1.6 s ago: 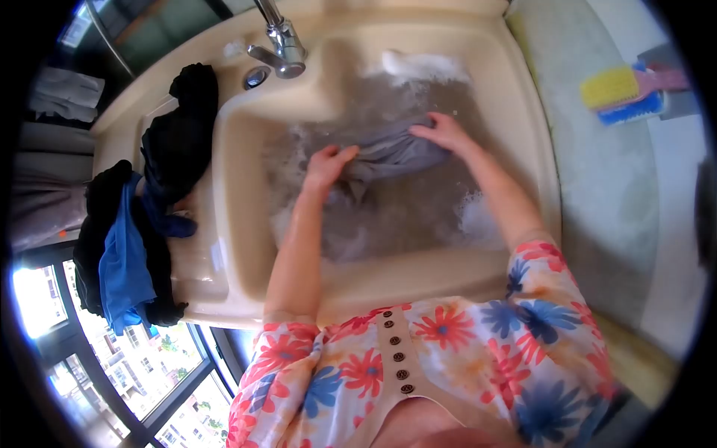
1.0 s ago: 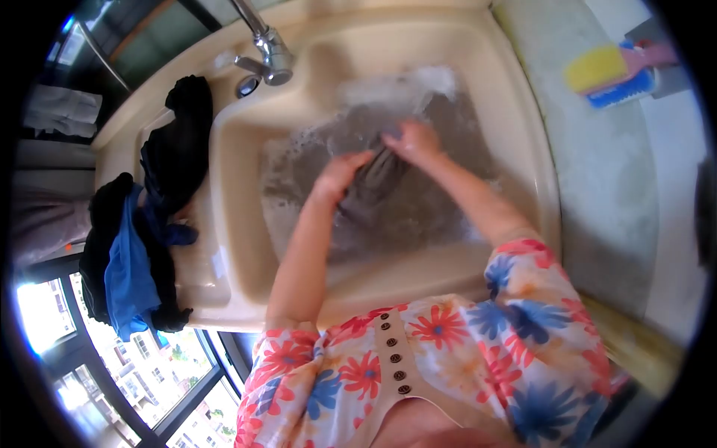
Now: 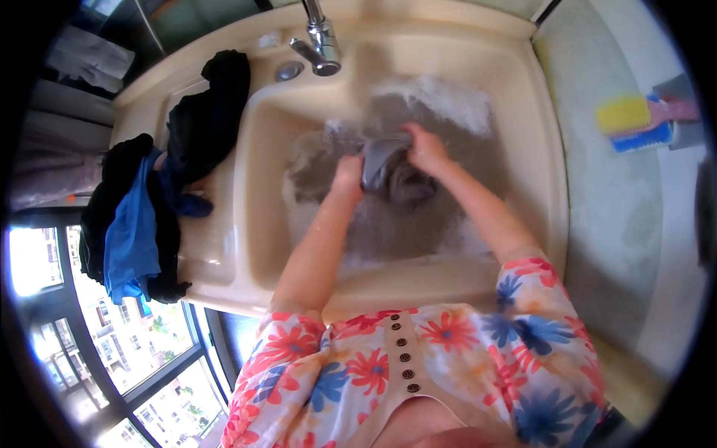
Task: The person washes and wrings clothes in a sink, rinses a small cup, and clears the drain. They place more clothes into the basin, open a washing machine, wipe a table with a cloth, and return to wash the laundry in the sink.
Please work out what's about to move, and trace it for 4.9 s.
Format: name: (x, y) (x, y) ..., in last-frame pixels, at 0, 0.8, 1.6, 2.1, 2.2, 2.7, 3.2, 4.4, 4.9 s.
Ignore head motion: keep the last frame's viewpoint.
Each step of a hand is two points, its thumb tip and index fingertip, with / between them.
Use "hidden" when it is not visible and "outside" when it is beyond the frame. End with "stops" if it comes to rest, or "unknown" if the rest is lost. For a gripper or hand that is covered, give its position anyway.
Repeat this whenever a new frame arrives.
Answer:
grey garment: (392, 168) (388, 152) (388, 155) (391, 147) (402, 148) (408, 175) (414, 154) (273, 219) (266, 209)
left hand: (372, 147)/(375, 143) (374, 137)/(408, 160) (363, 143)/(386, 131) (353, 137)/(396, 122) (379, 146)/(415, 135) (413, 211)/(402, 195) (390, 142)/(394, 128) (250, 189)/(245, 173) (238, 186)/(235, 168)
right hand: (406, 150)/(405, 129) (398, 154)/(366, 141) (395, 123)/(376, 118) (424, 83)/(379, 81) (397, 87)/(383, 94) (389, 166)/(388, 158) (434, 133)/(429, 124) (380, 167)/(381, 161) (401, 169)/(403, 163)

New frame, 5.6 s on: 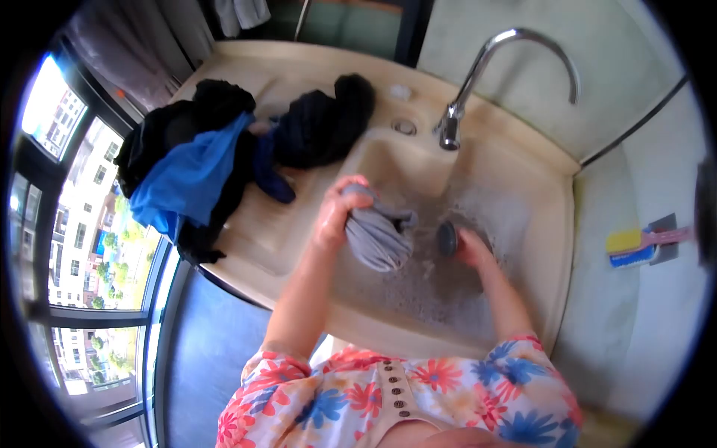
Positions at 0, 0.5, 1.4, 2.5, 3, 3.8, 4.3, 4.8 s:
grey garment: (376, 233) (379, 240) (381, 242) (405, 267) (416, 264) (503, 301) (464, 286) (464, 288)
round metal drain plug with black seal: (447, 239) (398, 112) (406, 111) stops
left hand: (365, 201)/(365, 184) (377, 209)/(376, 191) (385, 209)/(379, 197) (417, 243)/(420, 223) (416, 229)/(420, 214) (519, 279)/(519, 260) (472, 260)/(471, 241) (473, 265)/(471, 245)
right hand: (455, 229)/(447, 229) (401, 110)/(408, 105) (443, 227)/(447, 215) (432, 249)/(420, 251) (452, 254)/(427, 254) (538, 273)/(546, 263) (544, 241)/(550, 230) (544, 233)/(549, 222)

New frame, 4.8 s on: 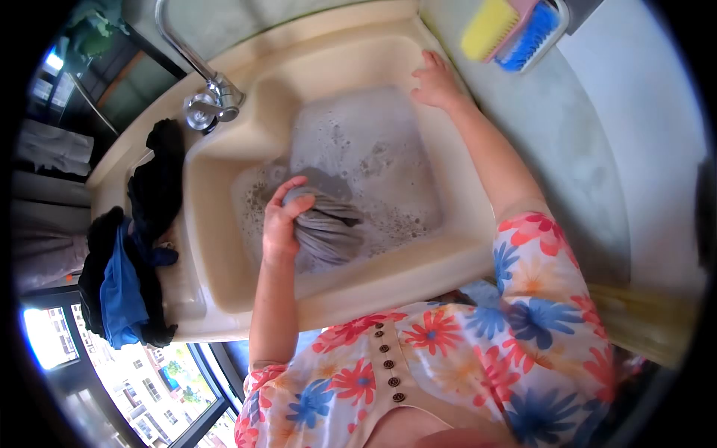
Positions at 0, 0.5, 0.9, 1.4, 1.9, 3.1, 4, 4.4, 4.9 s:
grey garment: (325, 226) (328, 230) (328, 241) (335, 239) (340, 238) (134, 171) stops
left hand: (309, 200)/(303, 179) (306, 197)/(300, 177) (305, 198)/(298, 177) (307, 201)/(300, 179) (302, 201)/(297, 179) (144, 182)/(138, 173) (303, 205)/(302, 197) (304, 204)/(305, 197) (293, 187)/(295, 179)
right hand: (416, 89)/(416, 75) (391, 52)/(387, 35) (396, 50)/(385, 23) (408, 49)/(412, 30) (405, 48)/(405, 24) (423, 78)/(412, 61) (371, 195)/(361, 188) (351, 190)/(343, 186) (348, 194)/(343, 189)

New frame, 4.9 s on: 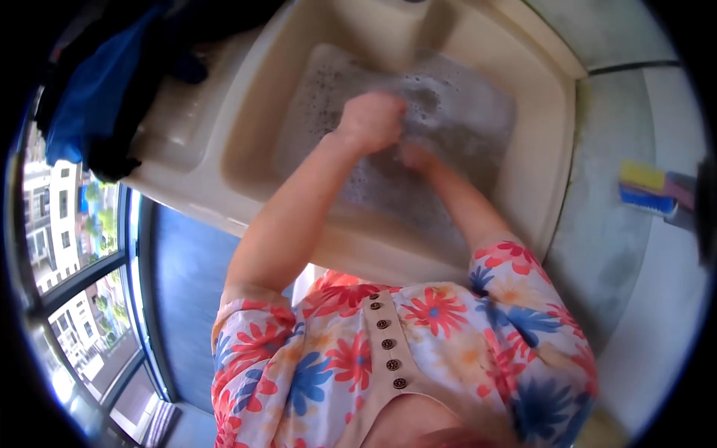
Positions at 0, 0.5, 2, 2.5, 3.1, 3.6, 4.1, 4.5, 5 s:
small metal drain strainer cup: hidden hidden (485, 172) (475, 171) (474, 174) (478, 201) (477, 183) (477, 172) (482, 175)
left hand: (392, 123)/(396, 116) (377, 136)/(382, 126) (493, 198)/(476, 143) (483, 201)/(477, 158) (479, 197)/(469, 148) (471, 216)/(482, 178) (474, 201)/(481, 163) (483, 196)/(479, 151) (490, 171)/(472, 155)
right hand: (397, 155)/(394, 147) (381, 166)/(382, 159) (506, 184)/(493, 178) (493, 178)/(491, 175) (496, 180)/(489, 177) (489, 180)/(486, 181) (495, 183)/(487, 184) (497, 183)/(493, 172) (500, 190)/(500, 172)

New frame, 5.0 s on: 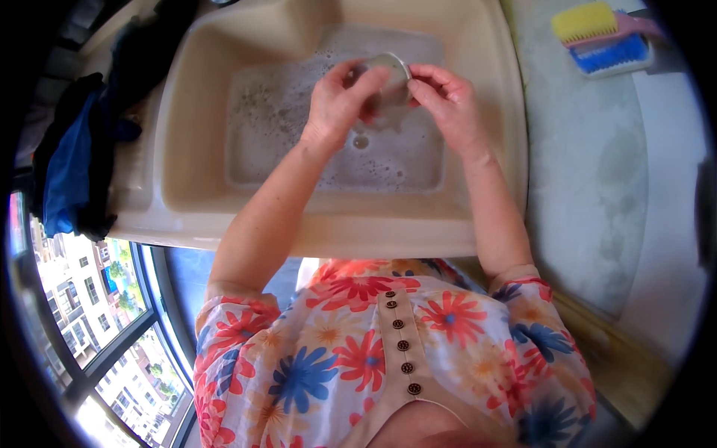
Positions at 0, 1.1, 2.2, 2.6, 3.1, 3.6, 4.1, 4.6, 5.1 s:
small metal drain strainer cup: (385, 82) (414, 107) (212, 81) (216, 80) (222, 81) stops
left hand: (381, 70)/(374, 71) (300, 48)/(306, 37) (220, 90)/(218, 93) (224, 88)/(218, 92) (231, 88)/(221, 94) stops
right hand: (413, 87)/(406, 72) (423, 95)/(419, 98) (269, 150)/(267, 139) (383, 191)/(380, 183) (379, 42)/(378, 45) (417, 74)/(414, 74) (424, 77)/(425, 75) (420, 69)/(421, 69) (435, 78)/(427, 80)

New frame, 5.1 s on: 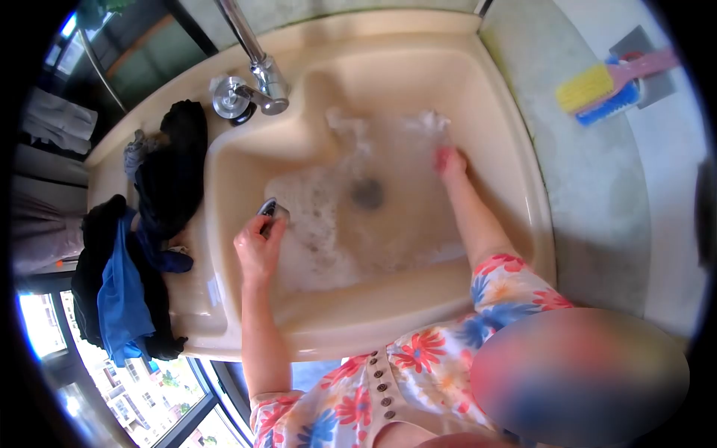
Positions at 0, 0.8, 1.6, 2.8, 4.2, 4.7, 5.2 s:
small metal drain strainer cup: (272, 213) (260, 212) (244, 214) (251, 214) (482, 171) (477, 177) (455, 209)
left hand: (280, 223)/(271, 225) (273, 220)/(264, 223) (257, 219)/(250, 221) (262, 219)/(255, 221) (436, 216)/(437, 218) (440, 243)/(449, 230) (422, 213)/(421, 195)
right hand: (447, 144)/(441, 148) (378, 181)/(373, 181) (434, 239)/(437, 241) (429, 224)/(429, 231) (475, 182)/(479, 177) (470, 186)/(472, 183) (456, 217)/(459, 210)

